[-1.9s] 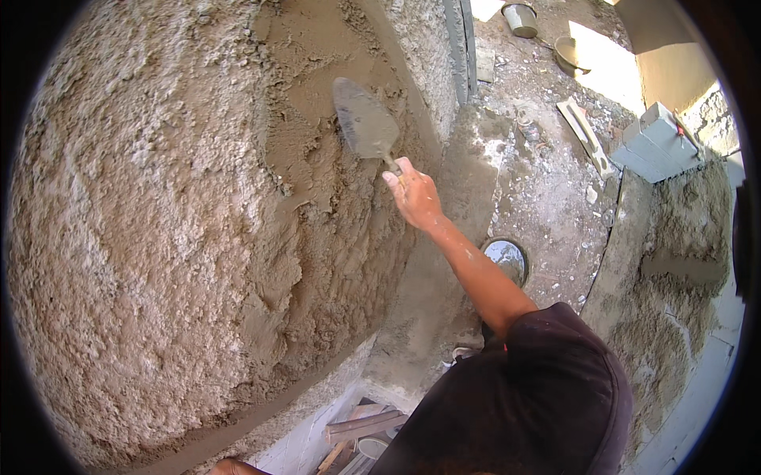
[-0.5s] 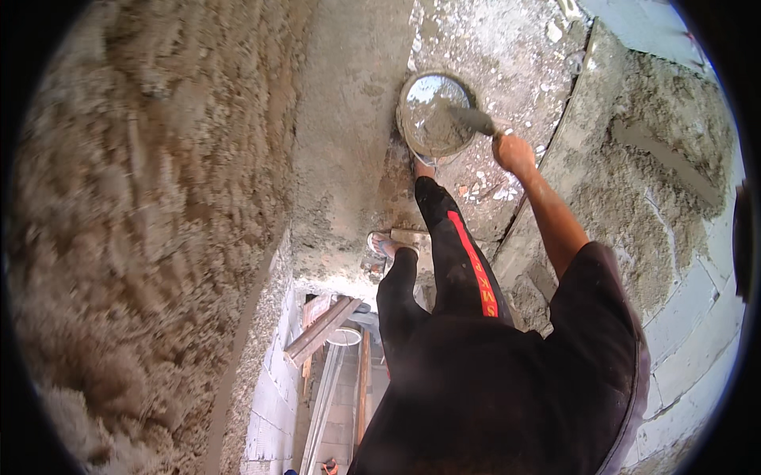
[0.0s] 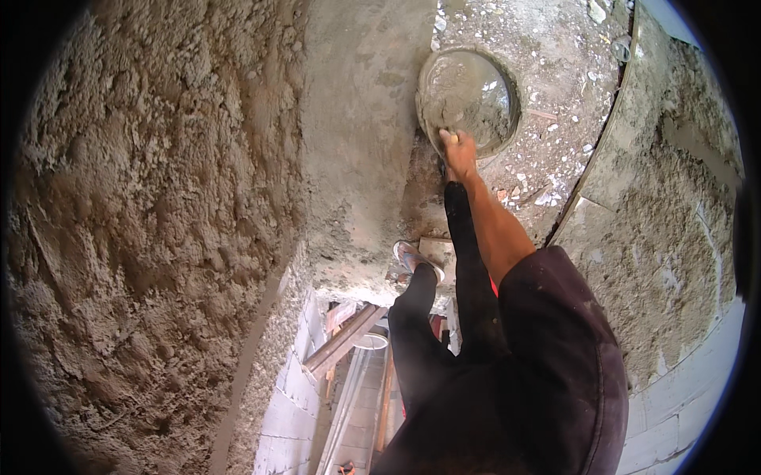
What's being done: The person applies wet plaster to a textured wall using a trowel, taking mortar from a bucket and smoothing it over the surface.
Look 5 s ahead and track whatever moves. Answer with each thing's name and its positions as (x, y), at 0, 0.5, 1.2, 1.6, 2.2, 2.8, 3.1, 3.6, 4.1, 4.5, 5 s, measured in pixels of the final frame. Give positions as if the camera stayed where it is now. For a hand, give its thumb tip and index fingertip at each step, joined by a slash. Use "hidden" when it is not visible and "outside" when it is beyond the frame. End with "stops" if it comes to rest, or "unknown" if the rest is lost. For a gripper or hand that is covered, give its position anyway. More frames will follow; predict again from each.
metal trowel with wooden handle: (449, 119) (481, 150) hidden hidden hidden (534, 125) (470, 105) (451, 103) (490, 135) hidden outside
right hand: (442, 132)/(449, 141) (479, 182)/(473, 190) unknown

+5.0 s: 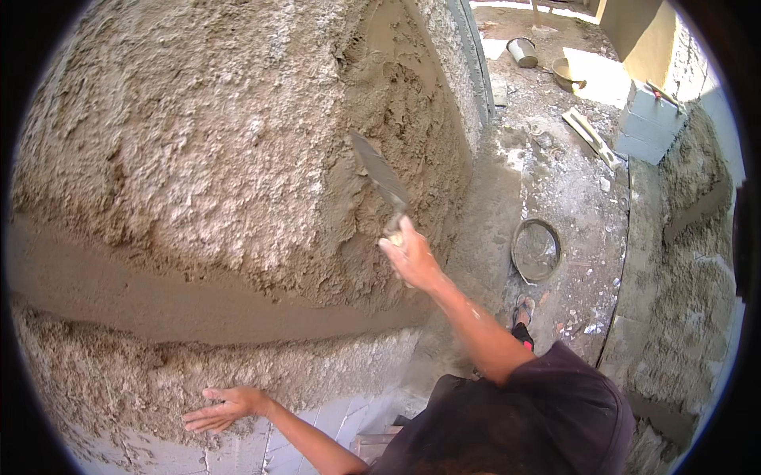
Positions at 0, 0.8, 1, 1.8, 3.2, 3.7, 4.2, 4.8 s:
metal trowel with wooden handle: (388, 188) (424, 92) (418, 111) (370, 160) (531, 266) (571, 234) (409, 232) (418, 167)
left hand: (201, 391)/(183, 418) (190, 408)/(180, 434) (192, 404)/(180, 429) (200, 398)/(183, 424) (206, 358)/(175, 369) (185, 393)/(162, 419) (187, 406)/(151, 417) (182, 409)/(144, 420)
right hand: (392, 225)/(399, 213) (431, 114)/(441, 122) (426, 127)/(427, 145) (397, 177)/(415, 185) (531, 280)/(535, 284) (559, 261)/(558, 263) (416, 271)/(426, 264) (424, 193)/(425, 192)

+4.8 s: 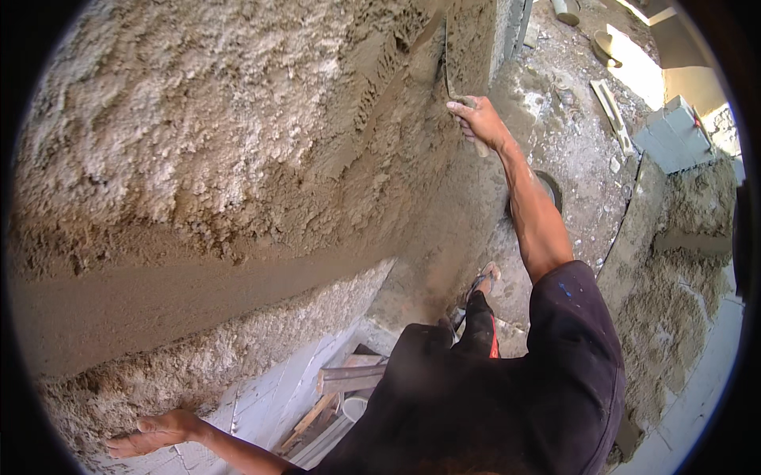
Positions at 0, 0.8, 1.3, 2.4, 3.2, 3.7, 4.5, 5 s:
metal trowel with wooden handle: (448, 77) (327, 246) (445, 27) (524, 218) (624, 165) (528, 113) (434, 35) (477, 37)
left hand: (137, 423)/(104, 440) (139, 426)/(99, 431) (138, 383)/(104, 407) unknown
right hand: (450, 110)/(447, 109) (364, 262)/(374, 255) (462, 57)/(469, 56) (520, 227)/(522, 230) (587, 155)/(592, 162) (501, 124)/(507, 131) (456, 65)/(466, 65) (476, 60)/(479, 63)

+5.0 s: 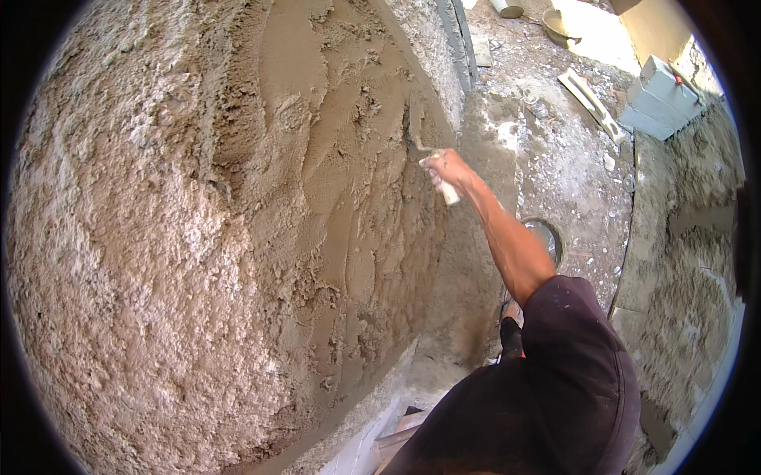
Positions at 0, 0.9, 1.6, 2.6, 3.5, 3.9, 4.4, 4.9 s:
metal trowel with wooden handle: (415, 133) (409, 141) (420, 117) (392, 116) (548, 259) (527, 263) (540, 256) (623, 329)
right hand: (422, 163)/(427, 163) (414, 172)/(415, 171) (423, 135)/(430, 138) (403, 149)/(414, 152) (548, 286)/(553, 283) (531, 277)/(535, 278) (532, 276)/(532, 283) (587, 344)/(582, 345)

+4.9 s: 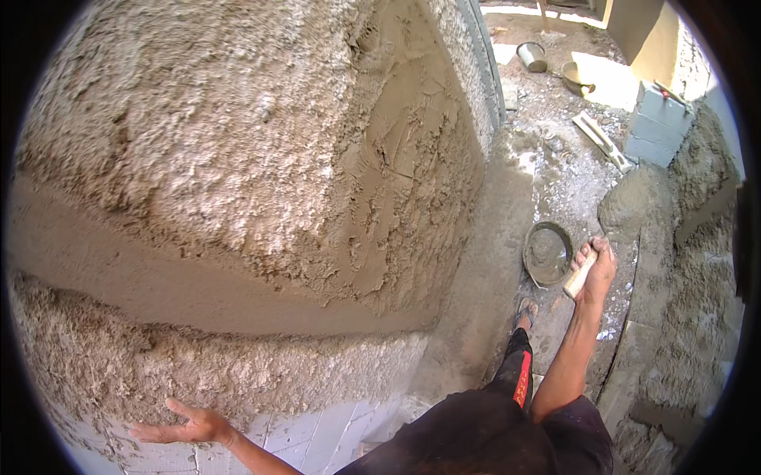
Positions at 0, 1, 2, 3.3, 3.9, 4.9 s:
metal trowel with wooden handle: (622, 211) (381, 122) (505, 252) (546, 262) (569, 227) (367, 213)
left hand: (165, 397)/(135, 419) (182, 386)/(154, 407) (219, 356)/(189, 370) (270, 307)/(242, 305) (204, 398)/(172, 424) (181, 416)/(149, 424)
right hand: (596, 237)/(592, 240) (413, 144)/(423, 136) (517, 268)/(527, 274) (542, 281)/(544, 286) (555, 266)/(552, 259) (395, 253)/(403, 239)

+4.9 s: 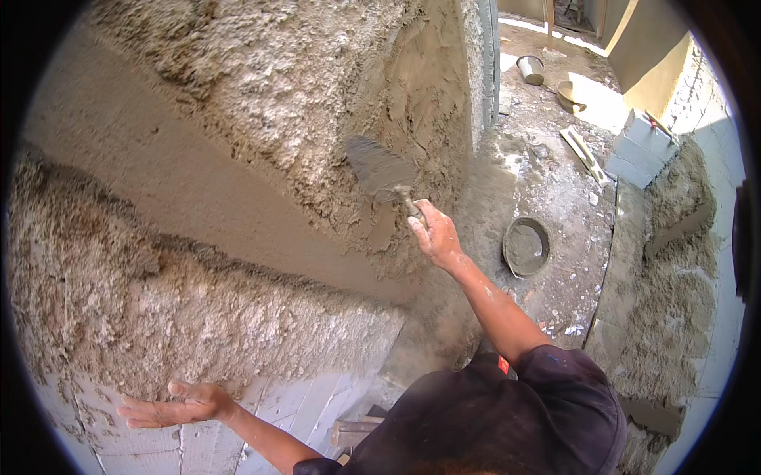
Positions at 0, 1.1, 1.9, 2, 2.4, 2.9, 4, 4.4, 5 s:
metal trowel with wooden handle: (388, 175) (535, 253) (515, 261) (520, 257) (536, 236) (609, 249) (329, 221) (396, 231) (357, 221)
left hand: (169, 386)/(126, 399) (241, 317)/(204, 316) unknown
right hand: (411, 215)/(418, 204) (546, 264)/(550, 269) (514, 271)/(519, 278) (519, 271)/(523, 278) (534, 263)/(530, 265) (545, 233)/(553, 241) (348, 258)/(342, 274) (392, 269)/(401, 269) (365, 253)/(353, 270)

